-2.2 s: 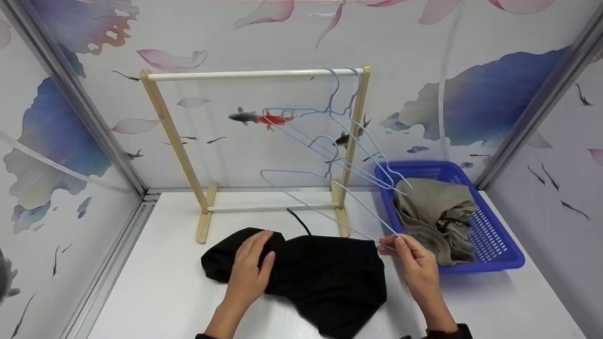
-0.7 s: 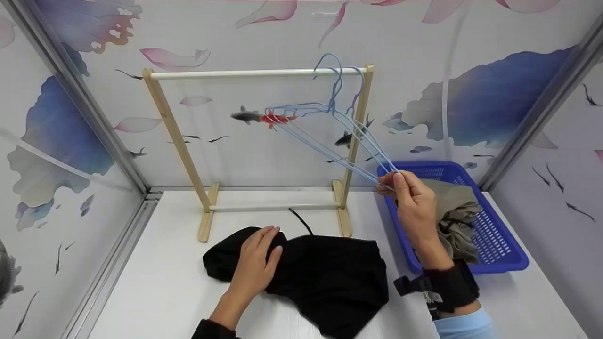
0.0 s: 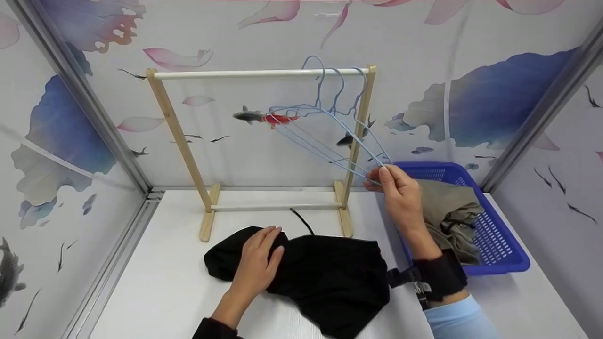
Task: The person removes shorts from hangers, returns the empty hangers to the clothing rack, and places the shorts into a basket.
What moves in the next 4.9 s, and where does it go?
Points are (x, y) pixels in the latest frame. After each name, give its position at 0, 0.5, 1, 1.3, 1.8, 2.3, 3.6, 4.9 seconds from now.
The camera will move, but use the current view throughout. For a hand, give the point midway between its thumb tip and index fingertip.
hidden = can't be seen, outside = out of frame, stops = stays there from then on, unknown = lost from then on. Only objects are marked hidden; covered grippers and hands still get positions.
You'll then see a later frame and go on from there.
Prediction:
light blue wire hanger: (323, 131) (318, 139) (317, 139) stops
left hand: (287, 237) (286, 239) (284, 240) (282, 240) (279, 244) (279, 248) stops
right hand: (380, 173) (373, 179) (370, 197) (365, 209) (350, 230) (334, 244) (301, 265) (310, 266)

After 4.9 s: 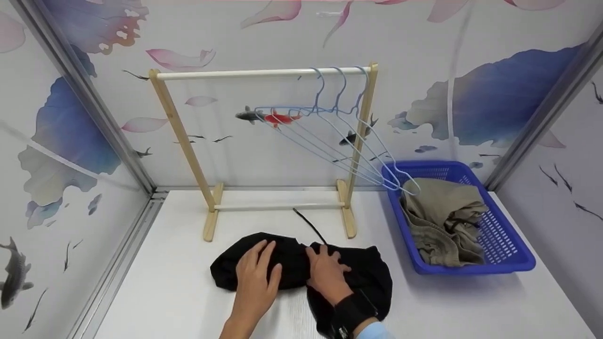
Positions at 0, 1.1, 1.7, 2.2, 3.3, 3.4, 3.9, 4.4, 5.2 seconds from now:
black shorts: (309, 273) (323, 274) (325, 273) (329, 273) (350, 267) (353, 266) (366, 259) (384, 252) (422, 235)
left hand: (283, 251) (283, 253) (286, 254) (285, 254) (289, 253) (289, 252) (297, 250) (307, 250) (309, 248)
right hand: (313, 265) (345, 251) (359, 255) (368, 256) (393, 248) (395, 246) (409, 241) (431, 236) (465, 221)

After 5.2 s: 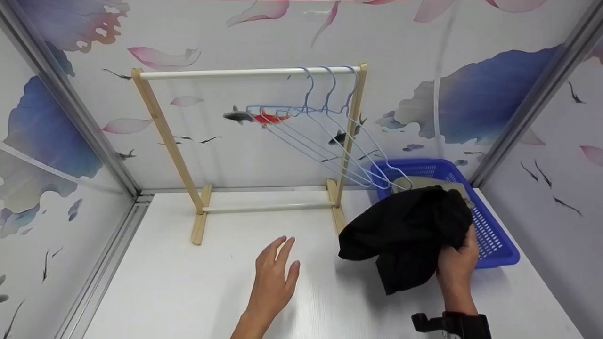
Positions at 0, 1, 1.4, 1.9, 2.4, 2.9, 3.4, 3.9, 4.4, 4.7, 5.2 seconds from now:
black shorts: (412, 233) (437, 221) (448, 219) (454, 216) (446, 216) (435, 215) (426, 216) (422, 216) (422, 216) (422, 216) hidden
left hand: (301, 249) (299, 248) (299, 249) (299, 249) (300, 249) (301, 251) (304, 253) (315, 254) (332, 260) (341, 264) unknown
right hand: (453, 218) (478, 218) (495, 214) (506, 213) (496, 214) (473, 211) (449, 212) (430, 221) (431, 226) (430, 228) unknown

